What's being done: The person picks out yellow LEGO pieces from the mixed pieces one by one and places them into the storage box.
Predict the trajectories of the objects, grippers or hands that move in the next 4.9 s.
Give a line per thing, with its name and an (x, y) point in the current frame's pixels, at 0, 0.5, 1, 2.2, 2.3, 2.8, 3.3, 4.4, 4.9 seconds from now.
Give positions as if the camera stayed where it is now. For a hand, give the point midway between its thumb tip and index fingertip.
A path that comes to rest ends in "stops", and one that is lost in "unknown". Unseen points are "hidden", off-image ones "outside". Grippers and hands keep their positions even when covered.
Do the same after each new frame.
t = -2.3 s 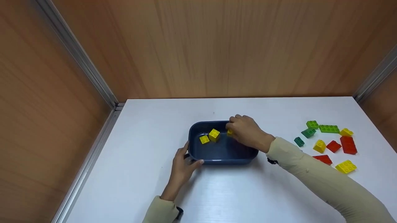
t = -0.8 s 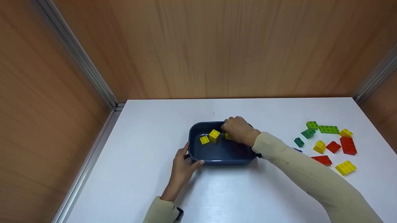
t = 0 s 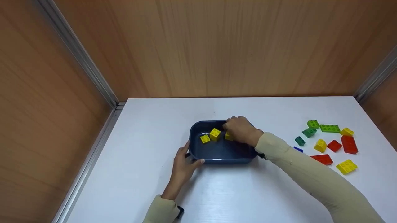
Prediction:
right hand: (224, 132) (239, 128) (258, 127) (294, 139) (297, 140) (314, 147) stops

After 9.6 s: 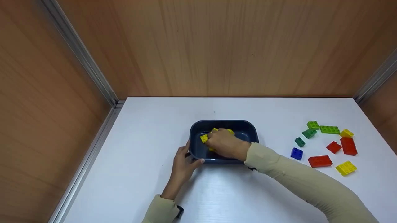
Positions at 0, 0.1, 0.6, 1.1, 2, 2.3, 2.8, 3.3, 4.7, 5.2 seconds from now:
right hand: (205, 147) (205, 148) (205, 149) (209, 145) (252, 133) (266, 134) (287, 135) (312, 135) (350, 133) (350, 133)

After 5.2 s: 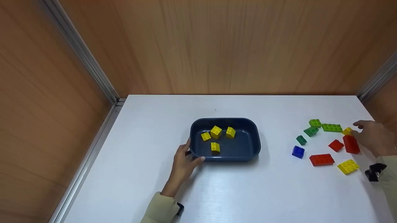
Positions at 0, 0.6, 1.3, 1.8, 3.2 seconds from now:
small yellow LEGO brick: (348, 131) (349, 131) (349, 131) (348, 131) (332, 119)
right hand: (353, 131) (353, 134) (351, 134) (351, 133) (332, 122)

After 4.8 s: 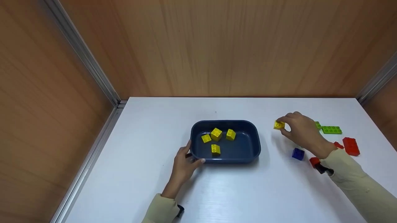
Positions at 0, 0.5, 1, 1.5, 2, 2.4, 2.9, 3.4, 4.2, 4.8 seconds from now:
small yellow LEGO brick: (279, 125) (266, 125) (250, 126) (239, 127) (235, 132) (230, 138) (227, 142) (227, 144) stops
right hand: (276, 126) (262, 126) (246, 128) (235, 129) (230, 134) (226, 137) (220, 141) (219, 142) (233, 141) (258, 137)

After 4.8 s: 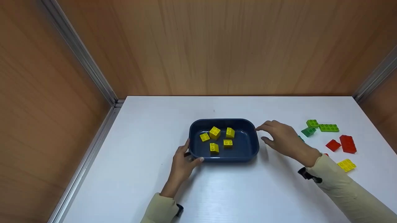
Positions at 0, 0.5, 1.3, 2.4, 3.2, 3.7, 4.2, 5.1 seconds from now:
large yellow LEGO brick: (346, 165) (346, 165) (346, 165) (346, 165) (345, 165) (345, 165) (348, 160) (319, 142)
right hand: (256, 135) (276, 137) (311, 143) (342, 166) (345, 170) (345, 171) (348, 165) (316, 146)

